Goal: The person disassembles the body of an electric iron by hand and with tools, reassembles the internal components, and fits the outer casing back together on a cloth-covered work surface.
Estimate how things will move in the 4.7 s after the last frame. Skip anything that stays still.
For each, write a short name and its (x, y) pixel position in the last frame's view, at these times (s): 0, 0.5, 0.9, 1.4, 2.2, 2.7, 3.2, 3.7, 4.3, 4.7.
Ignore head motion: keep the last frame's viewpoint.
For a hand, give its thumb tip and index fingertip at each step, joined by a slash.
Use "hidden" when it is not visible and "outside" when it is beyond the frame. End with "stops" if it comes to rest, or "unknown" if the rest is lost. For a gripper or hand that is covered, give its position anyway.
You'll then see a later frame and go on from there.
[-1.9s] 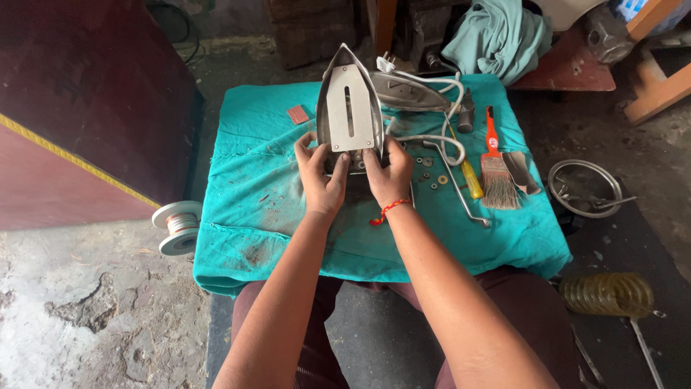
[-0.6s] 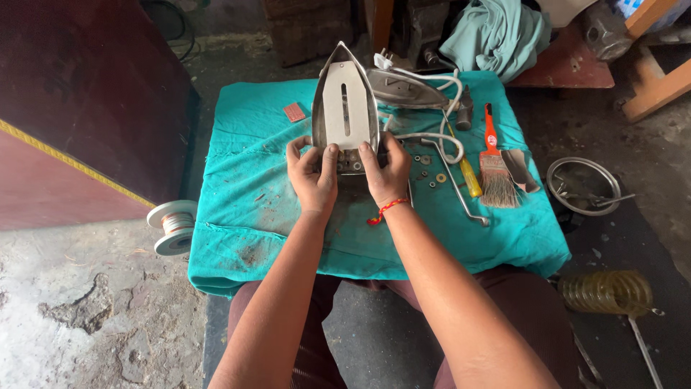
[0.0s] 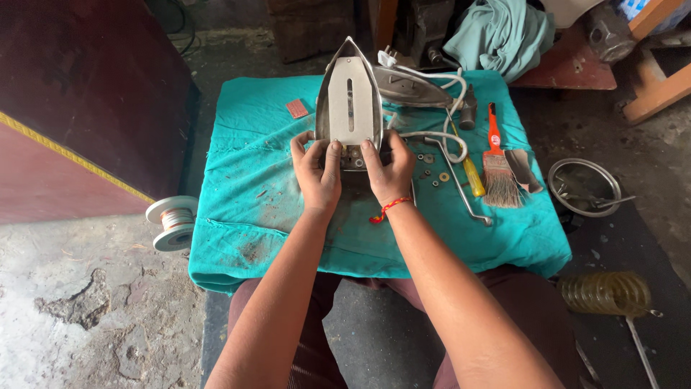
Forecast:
chrome iron cover with handle and cord: (350, 108) (347, 109) (348, 108) (344, 107) (344, 108) (344, 108) (345, 109) (333, 122) (330, 126) (334, 134)
white slotted heating element: (350, 103) (347, 104) (348, 103) (345, 104) (344, 105) (345, 104) (345, 103) (330, 113) (326, 117) (330, 124)
left hand: (336, 144)/(334, 145) (335, 145)/(335, 150) (336, 145)/(335, 147) (355, 159)/(347, 143) (358, 161)/(352, 145) (357, 159)/(350, 144) (335, 145)/(320, 133) (308, 139)/(315, 131) (299, 143)/(299, 135) (310, 151)/(317, 135)
right hand: (365, 141)/(371, 138) (365, 142)/(369, 137) (366, 144)/(369, 137) (368, 147)/(370, 138) (367, 141)/(370, 142) (366, 141)/(369, 143) (369, 140)/(369, 134) (409, 95)/(410, 86) (414, 115)/(416, 94) (423, 102)/(425, 95)

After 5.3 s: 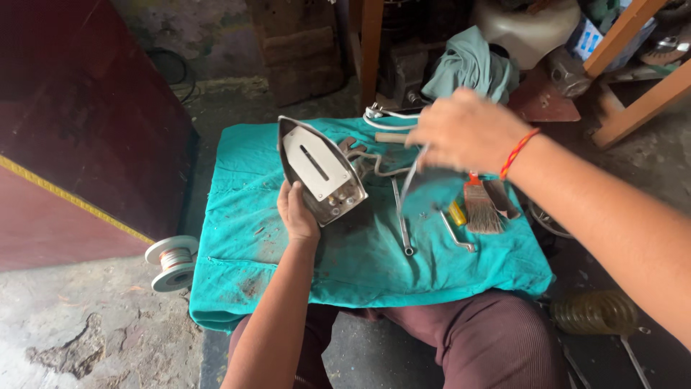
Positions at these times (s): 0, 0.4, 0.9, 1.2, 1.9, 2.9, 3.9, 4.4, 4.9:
chrome iron cover with handle and cord: (320, 171) (290, 172) (280, 167) (284, 164) (268, 166) (282, 167) (285, 167) (284, 170) (284, 155)
grey iron soleplate: (423, 178) (362, 197) (353, 196) (354, 198) (356, 201) (355, 219) (345, 213) (354, 197) (355, 197)
white slotted heating element: (315, 163) (285, 164) (273, 162) (280, 160) (260, 162) (275, 162) (278, 161) (279, 163) (281, 148)
small cast-iron pressure plate: (351, 148) (351, 148) (351, 148) (351, 148) (351, 148) (352, 121) (388, 156) stops
left hand: (296, 184)/(304, 171) (274, 189)/(270, 177) (279, 189)/(269, 178) (294, 186)/(269, 177) (266, 186)/(256, 176) (276, 187)/(273, 181) (279, 185)/(274, 178) (289, 189)/(269, 178) (285, 175)/(267, 162)
right hand: (423, 167)/(419, 146) (389, 184)/(378, 181) (385, 214)/(369, 206) (386, 180)/(384, 156) (376, 201)/(373, 191) (362, 115)/(363, 114) (377, 245)/(344, 181) (382, 214)/(374, 176) (391, 207)/(382, 181)

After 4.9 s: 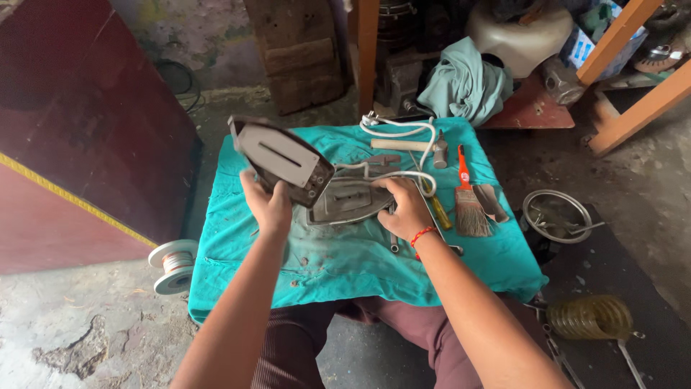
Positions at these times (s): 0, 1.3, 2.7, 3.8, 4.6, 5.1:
chrome iron cover with handle and cord: (281, 161) (311, 170) (342, 189) (304, 152) (306, 165) (296, 172)
white slotted heating element: (279, 155) (355, 189) hidden (346, 163) (351, 187) (352, 191)
left hand: (282, 181)/(265, 168) (321, 199)/(303, 171) (322, 176)/(313, 159) (291, 144)/(282, 141) (290, 177)/(258, 162) (283, 185)/(258, 171)
right hand: (385, 210)/(376, 185) (373, 197)/(378, 172) (380, 203)/(372, 185) (368, 159)/(361, 141) (374, 201)/(375, 179) (373, 204)/(371, 185)

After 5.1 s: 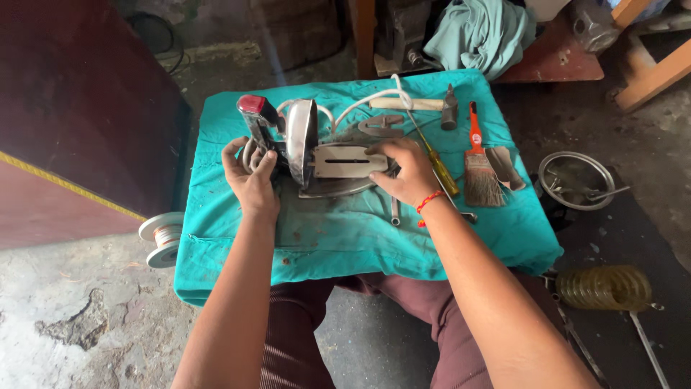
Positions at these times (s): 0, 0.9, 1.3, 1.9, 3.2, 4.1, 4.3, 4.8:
white slotted heating element: (349, 161) (348, 161) (349, 163) (347, 162) (348, 155) (304, 142) stops
left hand: (274, 155)/(245, 140) (277, 156)/(239, 144) (276, 156)/(253, 144) (271, 159)/(253, 148) (272, 160)/(254, 151) (271, 160)/(248, 150) stops
right hand: (372, 175)/(370, 153) (372, 178)/(368, 141) (371, 180)/(371, 140) (369, 180)/(362, 154) (371, 168)/(372, 114) (305, 145)/(297, 86) (300, 150)/(304, 91) (318, 158)/(314, 125)

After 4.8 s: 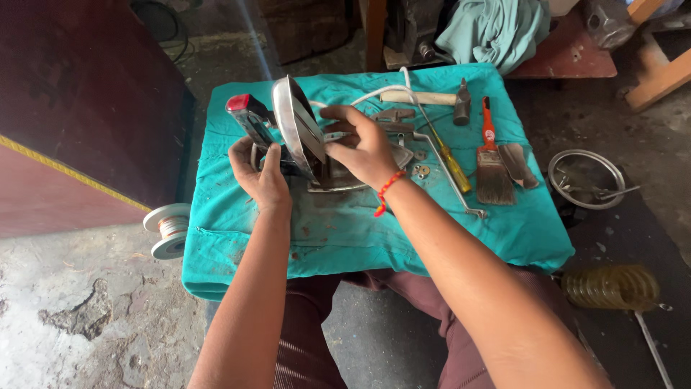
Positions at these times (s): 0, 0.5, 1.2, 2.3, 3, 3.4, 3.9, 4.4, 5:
chrome iron cover with handle and cord: (283, 130) (280, 130) (282, 131) (287, 130) (291, 129) (282, 131) (283, 133) (304, 129) (338, 133)
grey iron soleplate: (343, 175) (355, 159) (356, 160) (357, 159) (359, 174) (356, 174) (355, 175) (357, 176) (361, 176)
white slotted heating element: (308, 130) (304, 126) (306, 127) (313, 131) (358, 147) (357, 151) (354, 154) (357, 157) (370, 157)
left hand: (275, 147)/(254, 138) (269, 143)/(244, 128) (270, 143)/(247, 128) (273, 143)/(250, 125) (280, 141)/(255, 118) (272, 143)/(245, 123) (272, 143)/(246, 123) (284, 136)/(261, 112) (315, 118)/(305, 85)
right hand: (327, 149)/(324, 115) (386, 159)/(388, 138) (380, 164)/(378, 142) (385, 162)/(383, 137) (388, 158)/(389, 138) (398, 150)/(397, 145) stops

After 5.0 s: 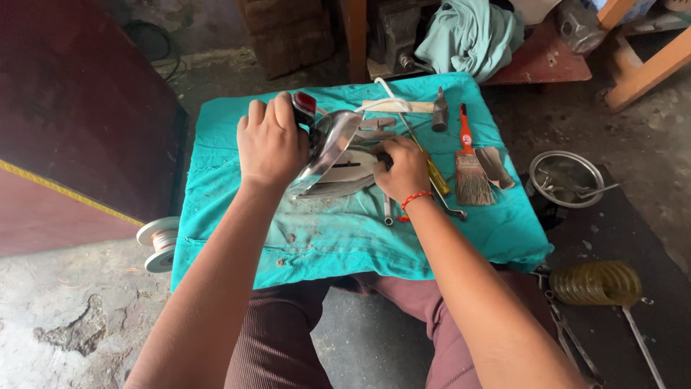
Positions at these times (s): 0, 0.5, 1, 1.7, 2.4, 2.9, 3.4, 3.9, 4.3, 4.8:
chrome iron cover with handle and cord: (321, 144) (327, 151) (347, 155) (353, 155) (326, 149) stops
grey iron soleplate: (343, 184) (346, 184) (352, 183) (358, 182) (342, 186) stops
small cast-iron pressure plate: (377, 128) (377, 128) (377, 128) (377, 128) (377, 127) (388, 117) (369, 137) (350, 155) (345, 163) (346, 164)
left hand: (297, 131)/(286, 100) (304, 137)/(298, 117) (321, 141)/(323, 121) (335, 135)/(335, 122) (301, 138)/(288, 125) (298, 136)/(285, 123) stops
right hand: (382, 161)/(375, 154) (381, 160)/(375, 153) (390, 153)/(384, 139) (408, 139)/(399, 130) (389, 127)/(378, 120) (401, 115)/(397, 108) (365, 138)/(369, 133) (350, 163)/(341, 149) (342, 165)/(334, 146) (340, 166)/(334, 146)

